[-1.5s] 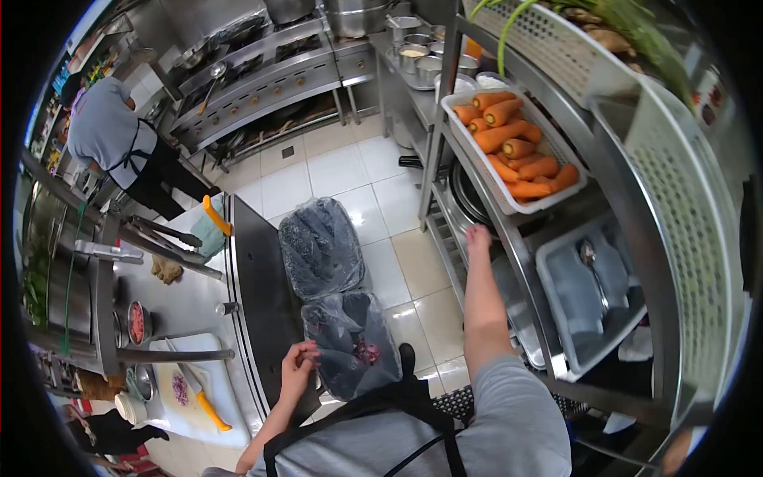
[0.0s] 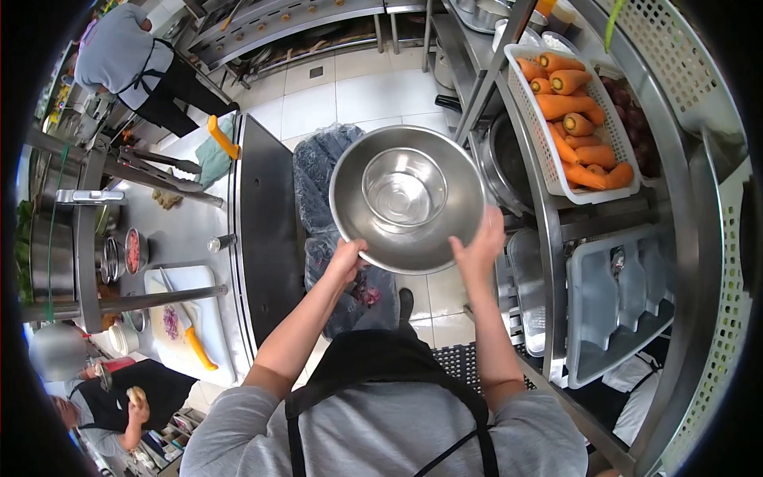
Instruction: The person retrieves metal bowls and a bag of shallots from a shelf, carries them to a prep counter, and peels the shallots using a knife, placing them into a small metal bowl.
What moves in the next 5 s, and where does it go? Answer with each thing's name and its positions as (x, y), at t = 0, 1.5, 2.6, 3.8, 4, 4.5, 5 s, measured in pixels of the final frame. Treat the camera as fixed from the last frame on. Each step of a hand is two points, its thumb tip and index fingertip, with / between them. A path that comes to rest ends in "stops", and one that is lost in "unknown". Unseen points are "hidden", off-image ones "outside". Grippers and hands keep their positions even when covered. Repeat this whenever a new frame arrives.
large steel mixing bowl: (408, 199) (330, 242) (341, 302) (376, 308) (398, 311) (397, 306) (396, 302)
small steel bowl: (404, 187) (355, 263) hidden hidden hidden hidden hidden
left hand: (365, 245)/(365, 235) (280, 302)/(284, 261) (230, 348)/(220, 335) (232, 393)/(209, 378) (244, 406)/(220, 390) unknown
right hand: (455, 238)/(484, 208) (377, 249)/(381, 238) unknown

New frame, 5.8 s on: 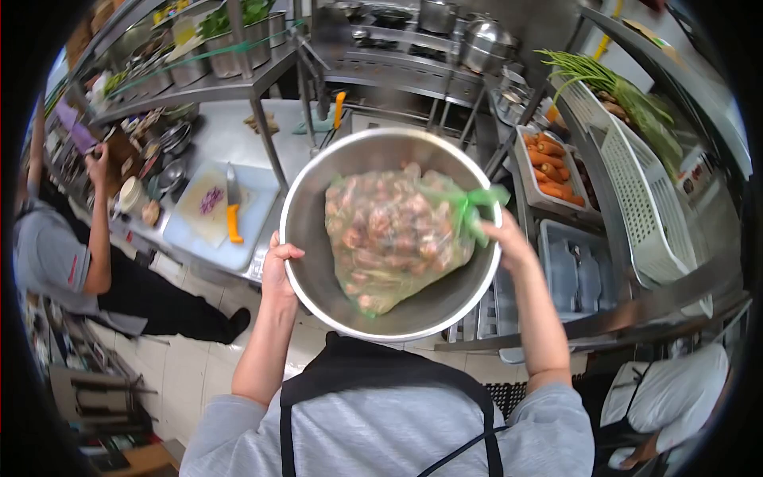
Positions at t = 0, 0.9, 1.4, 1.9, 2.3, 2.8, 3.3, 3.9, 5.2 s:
large steel mixing bowl: (391, 235) (214, 468) (154, 460) (116, 440) (78, 390) (56, 328) (45, 308) (40, 284) (39, 305)
green plastic bag of shallots: (393, 236) (214, 474) (152, 461) (107, 435) (74, 387) (54, 325) (42, 304) (38, 279) hidden
left hand: (298, 257)/(293, 228) outside outside outside/(127, 476) unknown
right hand: (477, 225)/(471, 201) (230, 425)/(211, 410) (151, 423)/(139, 413) (102, 405)/(98, 400) (78, 363)/(75, 356) (62, 306)/(61, 302) (49, 288)/(49, 285) (43, 264)/(44, 263) (36, 289)/(36, 292)

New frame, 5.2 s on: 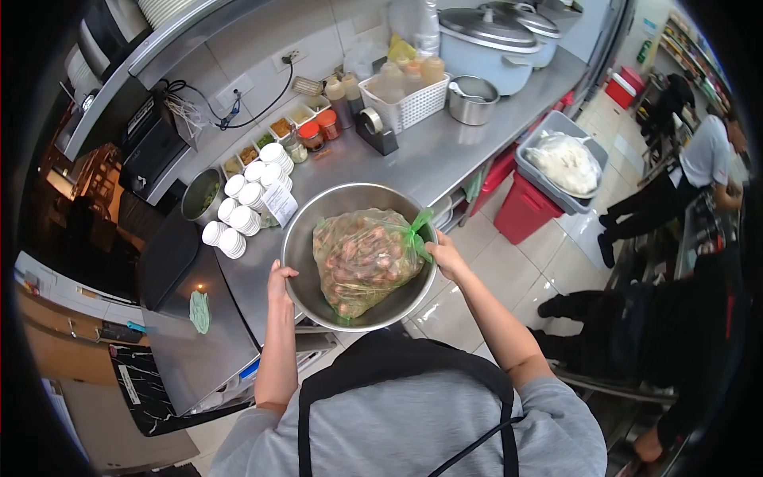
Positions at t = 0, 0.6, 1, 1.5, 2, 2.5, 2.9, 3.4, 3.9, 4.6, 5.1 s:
large steel mixing bowl: (359, 258) (344, 188) (337, 185) stops
green plastic bag of shallots: (365, 256) (350, 192) (349, 191) (345, 181) (347, 186) (348, 188) (345, 187) (342, 186) (334, 187) (337, 182) (331, 183)
left hand: (294, 272)/(289, 257) (374, 206)/(391, 189) (428, 127)/(438, 123) (328, 126)/(331, 125) (333, 167)/(333, 165) (334, 166)/(331, 166) (317, 162)/(315, 153) (312, 165)/(314, 169) (281, 173)/(285, 173) (283, 153)/(283, 155) (277, 156)/(270, 159)
right hand: (423, 246)/(419, 227) (396, 160)/(395, 151) (383, 144)/(378, 135) (351, 154)/(344, 146) (343, 160)/(344, 155) (345, 151)/(339, 144) (356, 160)/(346, 158) (350, 180)/(350, 173) (391, 165)/(391, 161) (363, 205)/(364, 200) (364, 194)/(362, 188)

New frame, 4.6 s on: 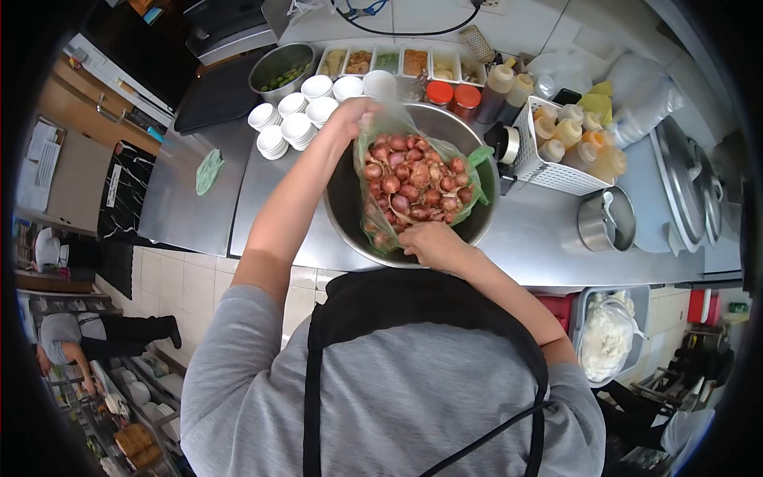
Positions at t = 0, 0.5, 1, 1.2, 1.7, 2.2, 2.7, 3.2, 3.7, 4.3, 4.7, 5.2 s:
small steel knife: hidden hidden hidden hidden hidden (536, 47) (510, 182) (431, 198) (433, 196) (409, 203) (423, 178) (416, 189)
single shallot: hidden hidden hidden hidden hidden hidden hidden hidden (377, 149) (374, 170) (392, 175) (397, 178)
left hand: (384, 104)/(384, 105) (376, 102)/(368, 96) (446, 184)/(447, 163) (437, 193)/(440, 170) (436, 207)/(444, 170) (370, 155)/(370, 144) (388, 148)/(393, 136) (385, 151)/(387, 138) (380, 159)/(381, 145) (385, 168)/(378, 163) (390, 175)/(392, 164) (382, 176)/(393, 164)
right hand: (408, 249)/(413, 245) (419, 241)/(424, 233) (469, 135)/(478, 132) (490, 134)/(498, 132) (533, 63)/(533, 62) (549, 36)/(549, 35) (507, 186)/(503, 171) (436, 214)/(430, 194) (438, 211)/(432, 191) (417, 215)/(410, 192) (426, 194)/(422, 169) (425, 211)/(422, 185)

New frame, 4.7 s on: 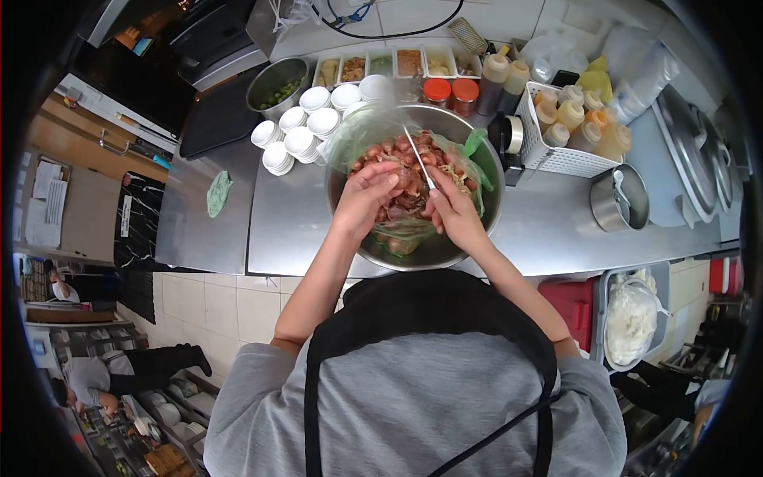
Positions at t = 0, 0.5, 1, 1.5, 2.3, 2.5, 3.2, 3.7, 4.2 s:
small steel knife: (428, 179) (422, 190) (416, 201) (415, 204) (417, 200) (419, 204) (452, 193) (459, 226) (431, 218)
single shallot: (397, 179) (402, 182) (404, 193) (403, 197) (404, 198) (404, 197) (408, 196) stops
left hand: (395, 179)/(396, 168) (387, 182)/(397, 168) (396, 193)/(402, 180) (397, 193)/(406, 187) (409, 201)/(403, 185) (409, 202)/(402, 183) (401, 197)/(403, 181) (403, 200)/(406, 182) (404, 205)/(410, 191)
right hand: (433, 194)/(427, 170) (433, 212)/(428, 185) (425, 222)/(421, 186) (423, 223)/(420, 192) (426, 219)/(423, 198) (427, 218)/(421, 197) (458, 201)/(450, 183) (464, 234)/(453, 213) (439, 231)/(428, 197)

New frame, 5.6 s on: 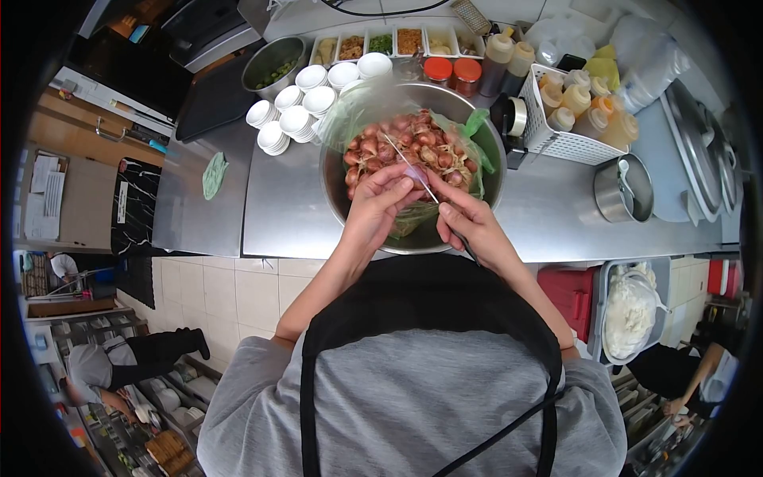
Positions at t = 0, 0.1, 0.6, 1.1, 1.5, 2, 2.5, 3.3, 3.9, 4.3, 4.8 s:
small steel knife: (432, 196) (433, 195) (434, 194) (434, 196) (449, 190) (448, 189) (427, 203) (446, 195) (448, 193) (439, 196) (456, 192)
right hand: (443, 207)/(429, 181) (444, 205)/(428, 184) (445, 207)/(432, 180) (446, 207)/(431, 182) (456, 199)/(447, 169) (453, 196)/(441, 170) (438, 214)/(427, 181) (455, 203)/(442, 174) (454, 204)/(443, 175) (449, 206)/(435, 182) (464, 201)/(451, 177)

